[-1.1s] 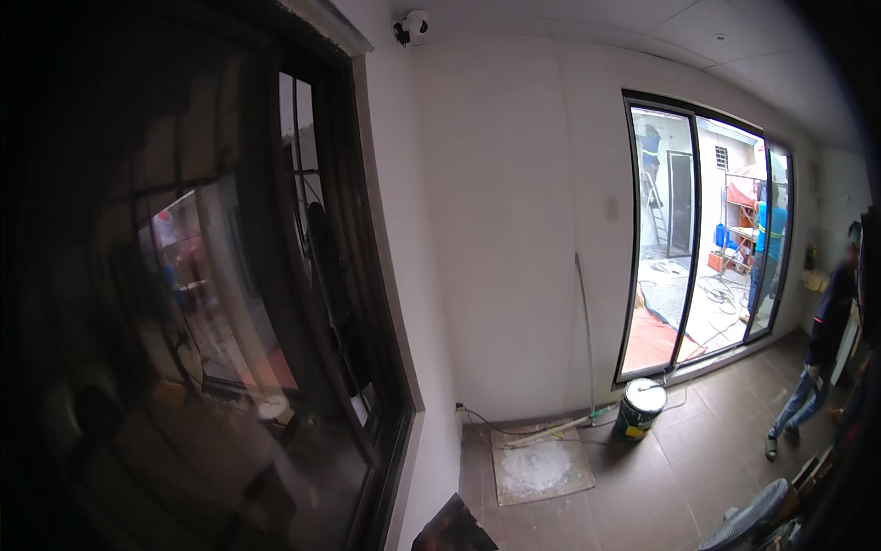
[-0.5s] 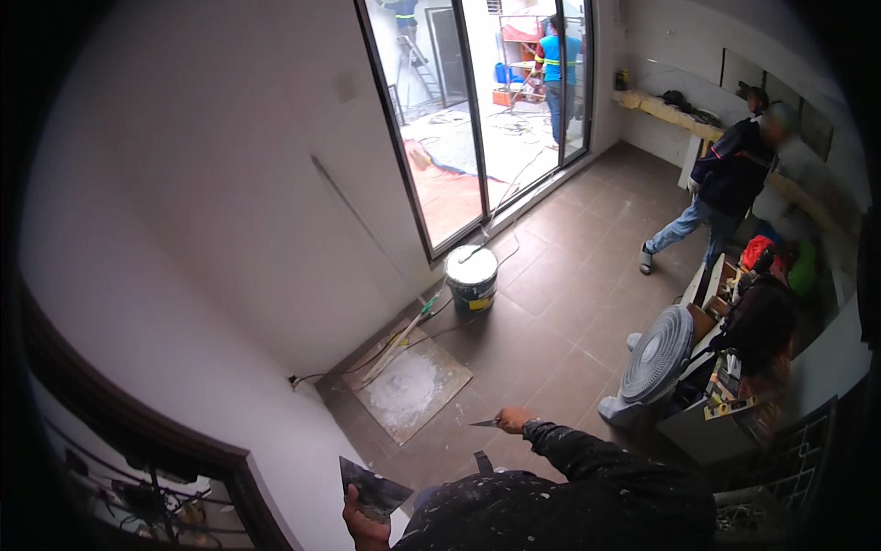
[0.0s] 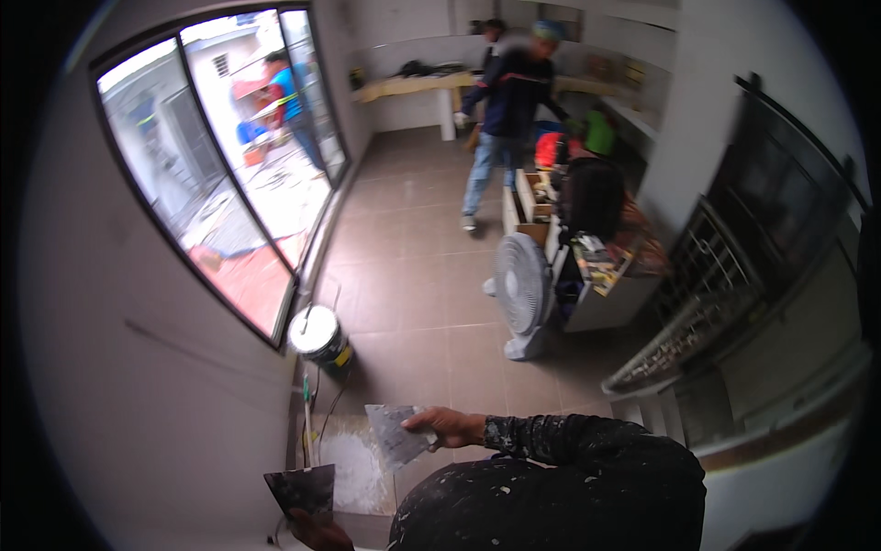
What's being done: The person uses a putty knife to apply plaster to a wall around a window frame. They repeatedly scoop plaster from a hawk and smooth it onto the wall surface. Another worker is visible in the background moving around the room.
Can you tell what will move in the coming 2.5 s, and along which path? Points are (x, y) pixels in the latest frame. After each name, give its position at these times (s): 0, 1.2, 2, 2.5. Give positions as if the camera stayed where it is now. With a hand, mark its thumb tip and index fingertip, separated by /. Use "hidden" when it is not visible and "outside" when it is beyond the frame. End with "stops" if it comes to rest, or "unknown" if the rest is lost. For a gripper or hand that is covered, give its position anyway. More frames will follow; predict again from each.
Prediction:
wide dark putty knife: (303, 495) (276, 550) outside (345, 480)
light gray steel putty knife: (399, 434) outside (290, 533) (349, 481)
left hand: (316, 508)/(301, 499) outside/(266, 535) outside outside
right hand: (407, 422)/(407, 430) (372, 481)/(345, 490) (303, 550)/outside (359, 487)/(363, 482)

